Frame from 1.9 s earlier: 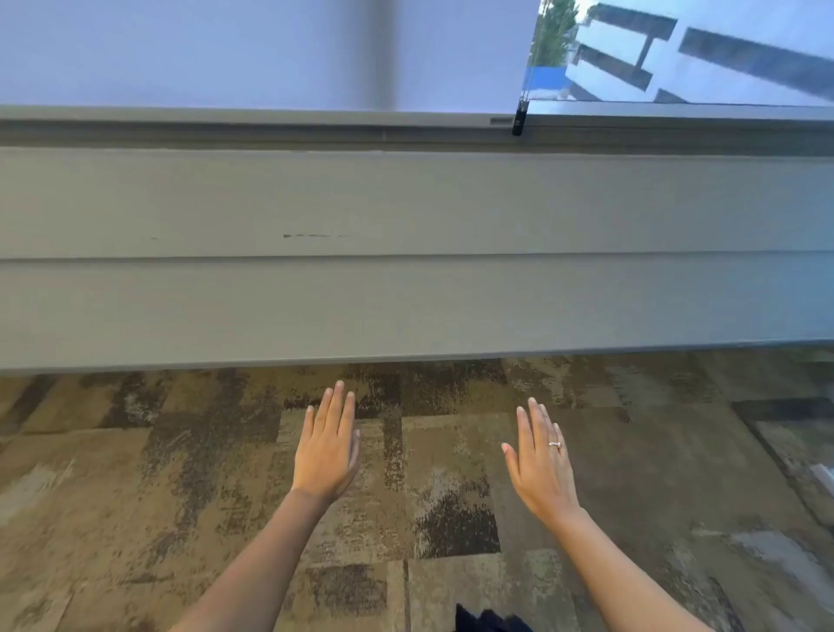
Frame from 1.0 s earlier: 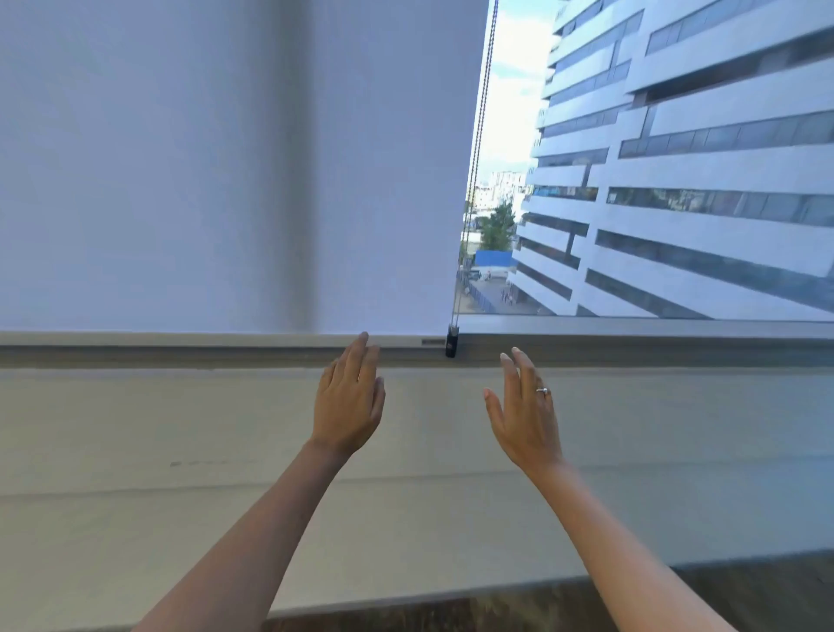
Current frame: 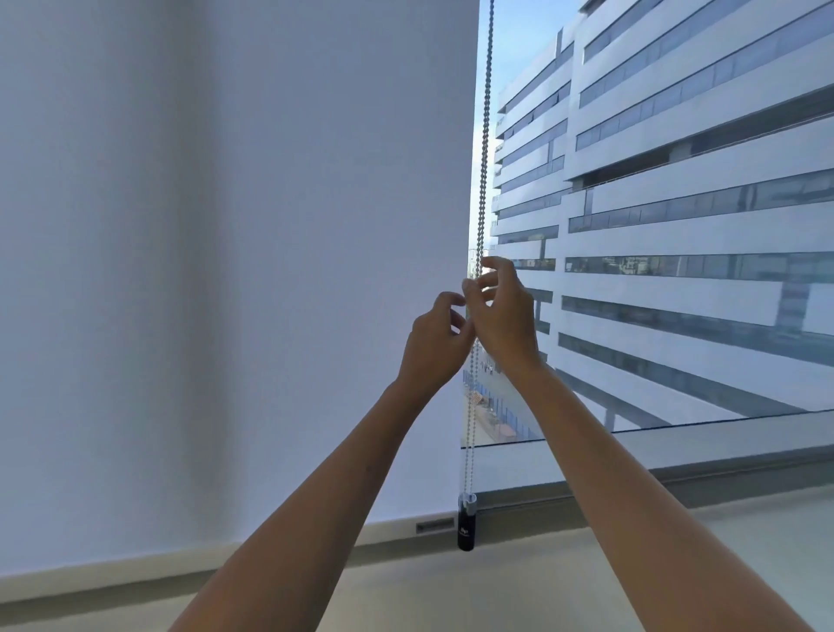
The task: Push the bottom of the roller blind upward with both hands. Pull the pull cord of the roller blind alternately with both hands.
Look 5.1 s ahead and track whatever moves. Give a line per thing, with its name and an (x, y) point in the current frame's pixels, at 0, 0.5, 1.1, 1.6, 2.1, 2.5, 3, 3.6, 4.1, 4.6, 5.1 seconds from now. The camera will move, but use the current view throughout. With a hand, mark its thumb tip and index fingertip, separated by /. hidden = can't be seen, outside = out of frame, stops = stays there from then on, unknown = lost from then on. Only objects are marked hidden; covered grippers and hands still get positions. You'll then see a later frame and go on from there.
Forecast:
white roller blind: (235, 280) (235, 280) (286, 262) (279, 246) (258, 209) (258, 182) (220, 136) (183, 96) (190, 50) (197, 2) outside
beaded pull cord with black weight: (478, 276) (480, 278) (492, 272) (503, 269) (508, 269) (505, 259) (503, 248) (491, 267) (498, 254) (492, 243) (482, 249)
left hand: (476, 314)/(464, 304) (465, 291)/(477, 302) (499, 137)/(513, 142) (505, 130)/(517, 132) (499, 144)/(511, 153) (498, 172)/(512, 179) (494, 281)/(515, 296) (474, 395)/(489, 411) (452, 171)/(484, 201) (491, 177)/(503, 179) (490, 185)/(502, 189)
right hand: (469, 277)/(483, 261) (481, 224)/(468, 229) (493, 245)/(477, 252) (492, 356)/(479, 367) (492, 439)/(485, 448) (541, 301)/(527, 312) (510, 125)/(502, 134) (490, 170)/(480, 168) (484, 303)/(471, 303) (469, 444)/(459, 452) (499, 367)/(489, 376)

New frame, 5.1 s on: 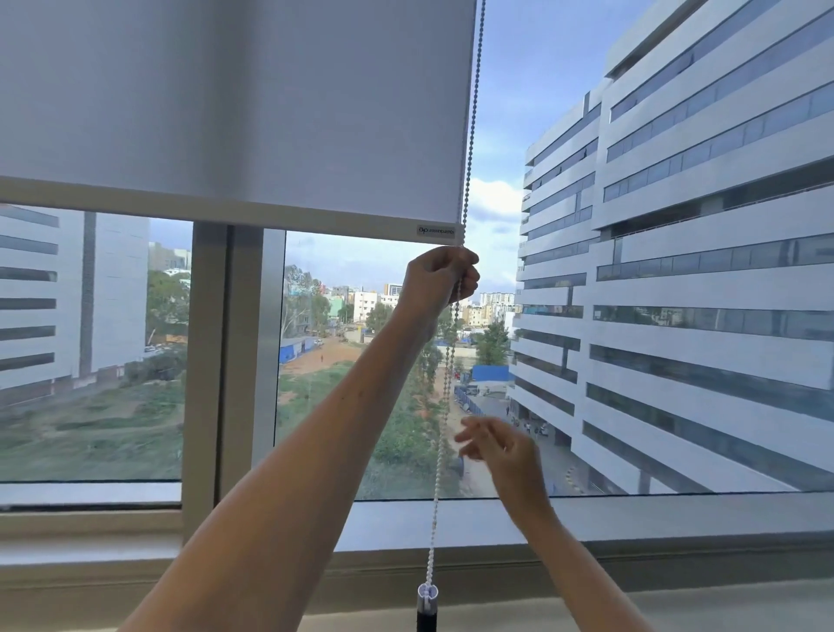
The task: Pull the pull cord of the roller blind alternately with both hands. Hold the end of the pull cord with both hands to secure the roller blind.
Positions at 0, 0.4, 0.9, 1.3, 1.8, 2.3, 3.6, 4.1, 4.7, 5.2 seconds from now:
white roller blind: (235, 113) (233, 100) (234, 60) (234, 62) (290, 8) outside hidden hidden hidden hidden
beaded pull cord with black weight: (453, 317) (463, 307) (483, 316) (488, 321) (478, 302) (468, 311) (461, 345) (455, 373) (452, 421) (457, 412)
left hand: (467, 260)/(476, 265) (478, 295)/(487, 302) (484, 438)/(496, 449) (488, 440)/(499, 452) (463, 262)/(493, 280) (474, 277)/(488, 280) (470, 428)/(447, 399) (460, 519)/(469, 543) (456, 525)/(462, 565) (463, 521)/(469, 562)
right hand: (469, 423)/(460, 431) (494, 217)/(485, 230) (490, 194)/(477, 193) (497, 203)/(487, 200) (475, 338)/(464, 343) (460, 434)/(450, 442) (428, 503)/(451, 469) (433, 584)/(425, 572) (438, 584)/(431, 590) (441, 584)/(438, 591)

